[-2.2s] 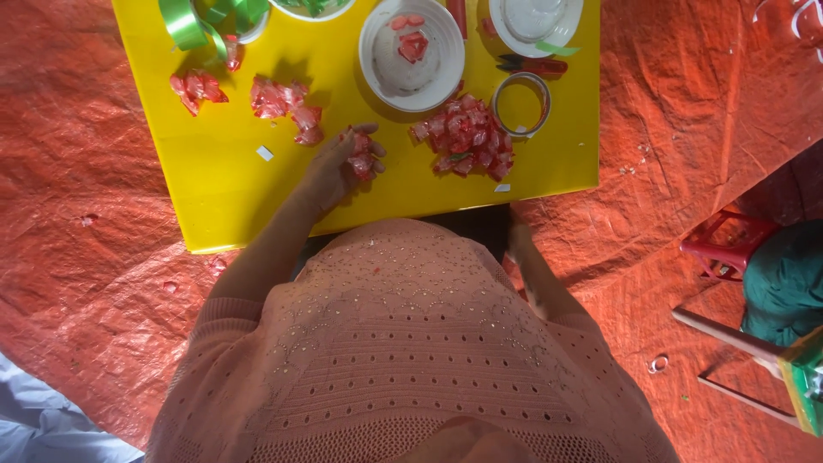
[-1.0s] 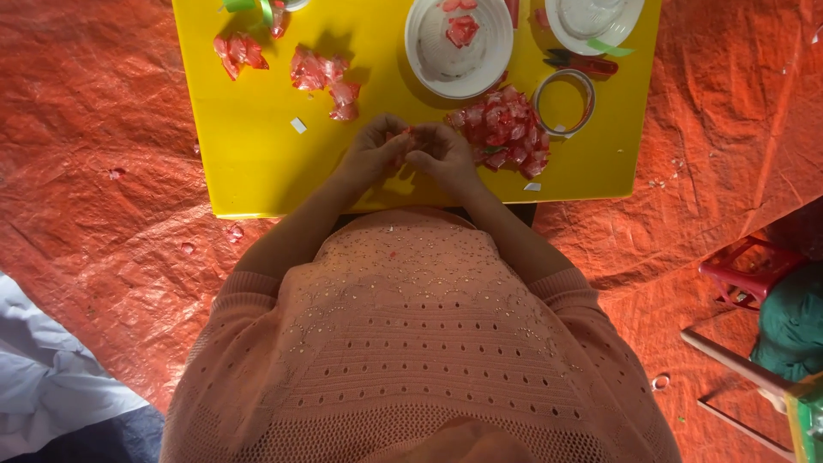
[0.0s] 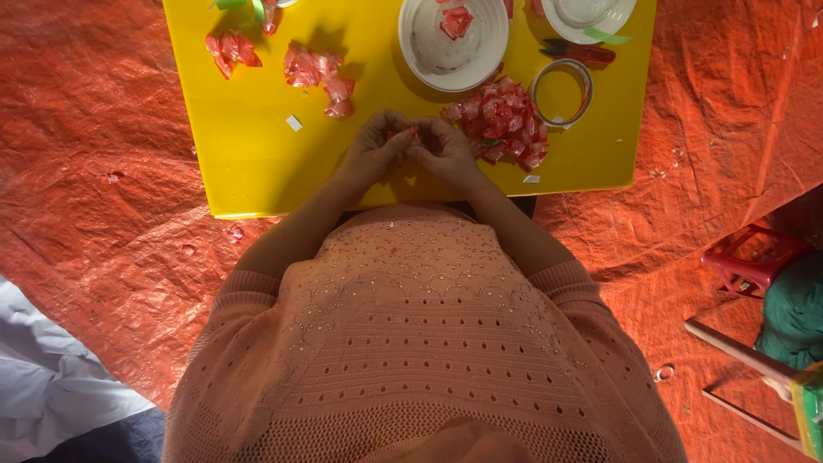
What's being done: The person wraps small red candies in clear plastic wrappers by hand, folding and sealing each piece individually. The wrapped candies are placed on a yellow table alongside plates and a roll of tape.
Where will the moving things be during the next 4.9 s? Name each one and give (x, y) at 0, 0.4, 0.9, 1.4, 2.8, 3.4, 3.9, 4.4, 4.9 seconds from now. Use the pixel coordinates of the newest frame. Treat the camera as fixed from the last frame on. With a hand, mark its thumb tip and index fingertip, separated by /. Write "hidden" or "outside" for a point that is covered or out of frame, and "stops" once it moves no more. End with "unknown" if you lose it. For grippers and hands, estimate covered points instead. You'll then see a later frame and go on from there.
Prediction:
bunch of red wrapped candies: (410, 136) (412, 138) (422, 129) (403, 110) (409, 130) (404, 116) (412, 114) (411, 122) (422, 120)
left hand: (409, 133)/(409, 126) (430, 147)/(413, 124) (420, 118)/(417, 124) (401, 111)/(407, 115) (406, 134)/(410, 116) (405, 125)/(407, 98) (413, 126)/(408, 107) (418, 142)/(417, 118) (420, 137)/(409, 128)
right hand: (402, 151)/(404, 122) (413, 147)/(421, 130) (425, 138)/(427, 125) (430, 128)/(433, 121) (423, 133)/(425, 122) (427, 122)/(429, 125) (411, 113)/(420, 103) (413, 125)/(417, 113) (433, 111)/(428, 107)

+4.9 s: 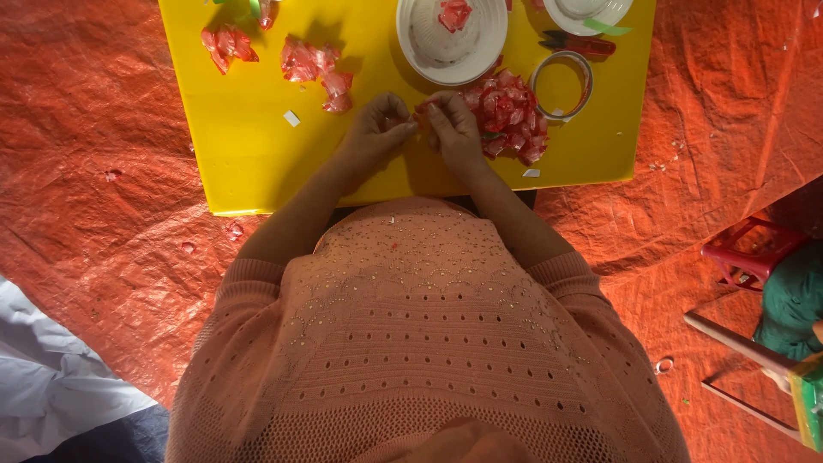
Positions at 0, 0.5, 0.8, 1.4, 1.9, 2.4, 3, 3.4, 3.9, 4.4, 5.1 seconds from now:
bunch of red wrapped candies: (419, 114) (396, 105) (404, 114) (408, 121) (409, 118) (408, 113) (415, 123) hidden hidden hidden hidden
large bunch of red wrapped candies: (316, 69) (316, 69) (316, 69) (316, 69) (316, 69) (316, 69) (316, 69) (316, 69) (324, 80) (360, 92) (384, 120)
left hand: (417, 132)/(406, 123) (389, 105)/(396, 93) (409, 119)/(403, 97) (398, 123)/(402, 107) (411, 114)/(402, 111) (403, 111)/(406, 98) (410, 124)/(409, 117) (400, 125)/(399, 119) (349, 120)/(342, 59) (356, 82)/(370, 74) (382, 87)/(404, 113)
right hand: (430, 105)/(424, 101) (419, 107)/(420, 101) (401, 115)/(415, 105) (428, 119)/(431, 123) (512, 94)/(514, 86) (532, 95)/(543, 67) (420, 130)/(420, 112) (509, 105)/(507, 98) (480, 131)/(483, 119) (441, 139)/(439, 130) (420, 117)/(419, 106)

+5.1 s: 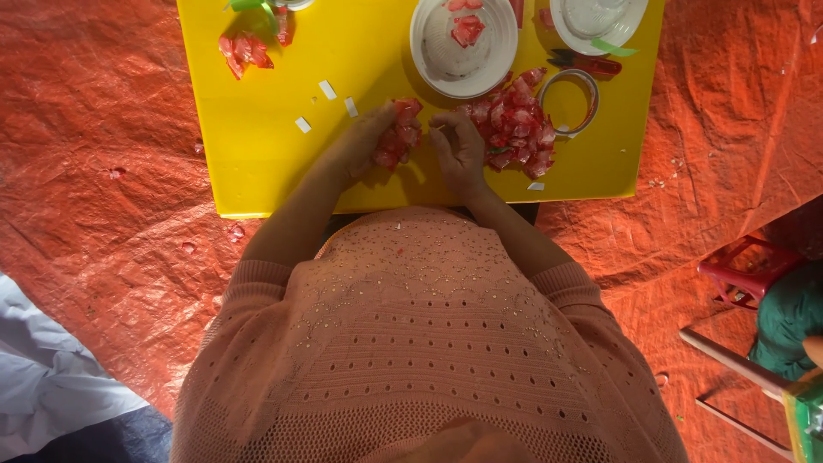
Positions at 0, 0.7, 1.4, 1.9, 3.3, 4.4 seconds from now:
large bunch of red wrapped candies: (399, 132) (411, 137) (413, 130) (417, 130) (381, 118) (414, 129)
left hand: (398, 101)/(418, 126) (426, 154)/(418, 141) (418, 136)/(415, 130) (421, 132)/(417, 129) (370, 87)/(393, 102) (423, 136)/(416, 110)
right hand: (433, 130)/(433, 120) (421, 139)/(430, 126) (445, 127)/(444, 121) (439, 118)/(437, 119) (422, 137)/(428, 133) (408, 137)/(422, 115)

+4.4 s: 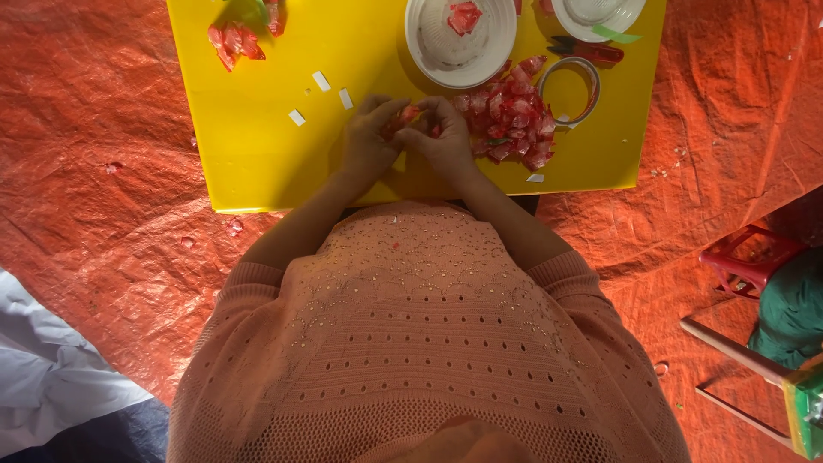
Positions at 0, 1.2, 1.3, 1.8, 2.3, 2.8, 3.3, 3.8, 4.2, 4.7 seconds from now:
large bunch of red wrapped candies: (406, 120) (381, 114) (381, 113) (375, 121) (387, 134) (388, 133) (389, 133) (391, 133) (394, 134) (412, 131)
left hand: (416, 126)/(408, 100) (394, 116)/(388, 89) (386, 114)/(387, 91) (373, 113)/(383, 99) (398, 140)/(396, 122) (401, 140)/(397, 125) (398, 136)/(394, 125) (393, 143)/(397, 124) (400, 150)/(398, 131) (395, 133)/(387, 122)
right hand: (401, 127)/(415, 104) (424, 139)/(419, 120) (415, 139)/(412, 124) (405, 114)/(406, 118) (388, 131)/(400, 121) (391, 130)/(408, 129) (395, 129)/(414, 130) (395, 138)/(404, 127) (403, 135)/(409, 131) (426, 120)/(427, 119)

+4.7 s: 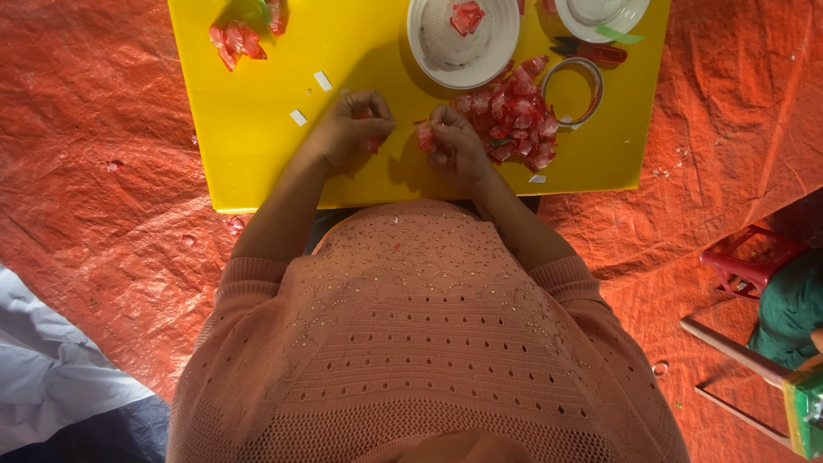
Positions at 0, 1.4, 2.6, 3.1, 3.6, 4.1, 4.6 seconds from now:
large bunch of red wrapped candies: (417, 132) (404, 136) (394, 108) (401, 120) (421, 126) (417, 127) (416, 131)
left hand: (399, 135)/(392, 123) (404, 113)/(410, 114) (385, 103)/(389, 92) (404, 133)/(396, 113) (396, 114)/(388, 113) (419, 146)/(410, 120) (418, 148)/(416, 121)
right hand: (431, 122)/(432, 120) (402, 133)/(407, 124) (419, 115)/(418, 106) (400, 130)/(404, 122) (456, 101)/(452, 129) (407, 135)/(419, 112) (400, 142)/(417, 130)

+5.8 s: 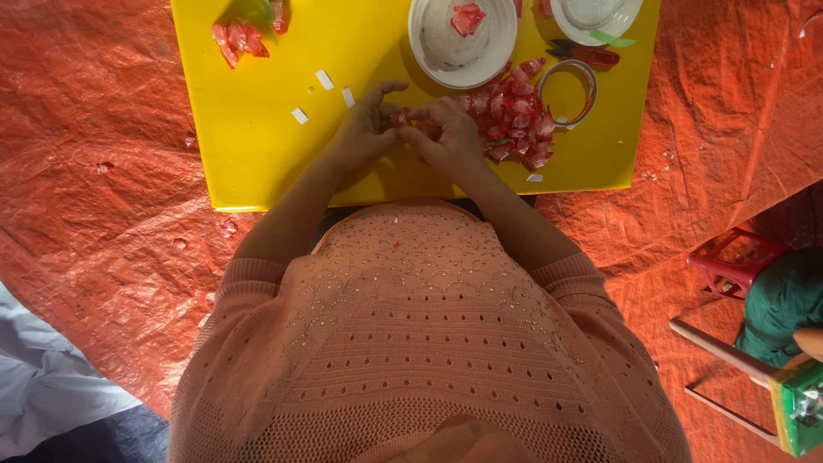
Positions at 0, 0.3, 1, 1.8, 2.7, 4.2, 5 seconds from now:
large bunch of red wrapped candies: (411, 125) (416, 127) (417, 132) (417, 126) (412, 137) (445, 142) (445, 142)
small bunch of red wrapped candies: (238, 40) (238, 40) (238, 40) (238, 40) (238, 40) (238, 40) (325, 101)
left hand: (410, 131)/(406, 90) (414, 142)/(413, 94) (401, 141)/(413, 101) (408, 133)/(408, 109) (400, 148)/(400, 130) (404, 113)/(400, 89) (309, 65)/(324, 72)
right hand: (398, 136)/(408, 119) (399, 133)/(406, 113) (414, 133)/(406, 119) (401, 143)/(405, 111) (414, 152)/(410, 137) (509, 135)/(559, 101) (451, 157)/(456, 146)

